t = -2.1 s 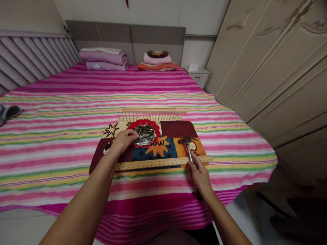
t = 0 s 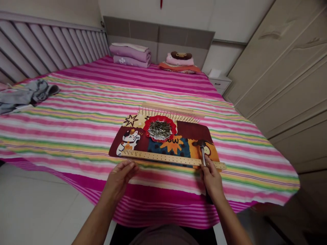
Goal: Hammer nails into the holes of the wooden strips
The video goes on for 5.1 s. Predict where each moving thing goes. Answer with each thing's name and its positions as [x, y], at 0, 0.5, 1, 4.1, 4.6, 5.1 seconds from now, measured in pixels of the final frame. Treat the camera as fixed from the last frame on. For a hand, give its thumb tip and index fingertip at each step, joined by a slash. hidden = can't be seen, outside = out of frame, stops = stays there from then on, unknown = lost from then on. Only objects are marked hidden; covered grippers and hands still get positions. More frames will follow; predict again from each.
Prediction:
claw hammer with black grip: hidden hidden [191, 166] [196, 157] stops
small steel nail: [136, 164] [143, 156] [143, 156] hidden hidden hidden
left hand: [135, 163]/[131, 163] [143, 157]/[143, 156] [144, 156]/[145, 157] unknown

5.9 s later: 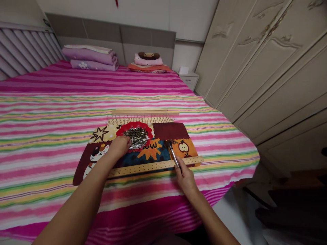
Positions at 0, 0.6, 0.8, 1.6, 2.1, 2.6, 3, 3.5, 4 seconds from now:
claw hammer with black grip: [175, 160] [175, 159] [175, 159] [175, 159] [176, 159] [175, 160] [156, 174] [136, 184] [158, 170]
small steel nail: hidden [121, 136] [119, 136] [113, 180] [120, 174] [122, 174] stops
left hand: [130, 143]/[130, 145] [124, 135]/[120, 135] [120, 135]/[116, 132] [117, 183]/[113, 180] [120, 176]/[119, 176] [123, 174]/[123, 174] [123, 174]/[124, 174] stops
right hand: [177, 166]/[174, 156] [177, 166]/[174, 157] [176, 166]/[174, 157] [177, 166]/[175, 156] [177, 167]/[175, 157] [176, 167]/[175, 157] [161, 183]/[154, 168] [143, 194]/[132, 176] [161, 179]/[155, 163]

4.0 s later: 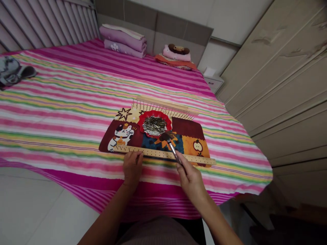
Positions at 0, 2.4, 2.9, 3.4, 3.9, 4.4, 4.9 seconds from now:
claw hammer with black grip: [176, 157] hidden hidden [194, 155] [189, 158] [164, 166] [166, 164]

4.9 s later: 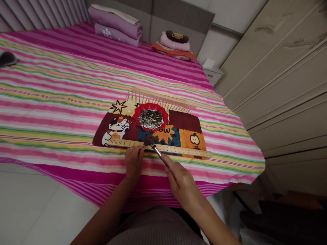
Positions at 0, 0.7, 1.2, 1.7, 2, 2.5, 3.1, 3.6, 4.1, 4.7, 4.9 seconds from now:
claw hammer with black grip: [162, 158] [191, 147] [190, 146] [191, 147] [191, 147] [190, 146] [190, 147] [176, 157] [169, 156] [193, 147] [195, 150]
small steel nail: hidden hidden hidden hidden [149, 126] [145, 149] [147, 147] stops
left hand: [143, 148]/[143, 149] [143, 134]/[144, 133] [146, 126]/[146, 127] [144, 121]/[144, 123] [151, 128]/[148, 126] [146, 152]/[143, 151] [147, 148]/[146, 148] [148, 148]/[148, 148] [147, 149]/[148, 148] [147, 148]/[148, 148] [146, 151]/[147, 148]
right hand: [169, 169]/[162, 152] [191, 152]/[190, 144] [191, 152]/[190, 144] [190, 152]/[190, 144] [191, 152]/[190, 144] [191, 152]/[190, 144] [191, 152]/[190, 144] [179, 166]/[175, 152] [173, 169]/[169, 152] [194, 154]/[192, 144] [196, 154]/[195, 146]

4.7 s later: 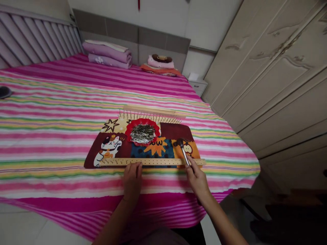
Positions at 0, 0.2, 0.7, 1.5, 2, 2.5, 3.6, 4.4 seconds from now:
small steel nail: hidden hidden hidden hidden [141, 133] [138, 142] [143, 162] [144, 162]
left hand: [141, 165]/[141, 165] [140, 168]/[141, 165] [140, 140]/[140, 142] [139, 141]/[139, 142] [145, 133]/[139, 133] [141, 144]/[136, 142] [144, 164]/[142, 165] [145, 163]/[144, 165]

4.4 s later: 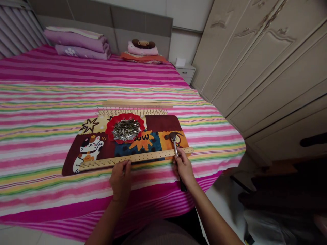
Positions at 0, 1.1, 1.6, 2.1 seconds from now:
claw hammer with black grip: hidden [144, 169] [179, 151] [183, 152]
left hand: [129, 162]/[129, 163] [130, 163]/[132, 163] [129, 166]/[130, 161] [123, 139]/[126, 139]

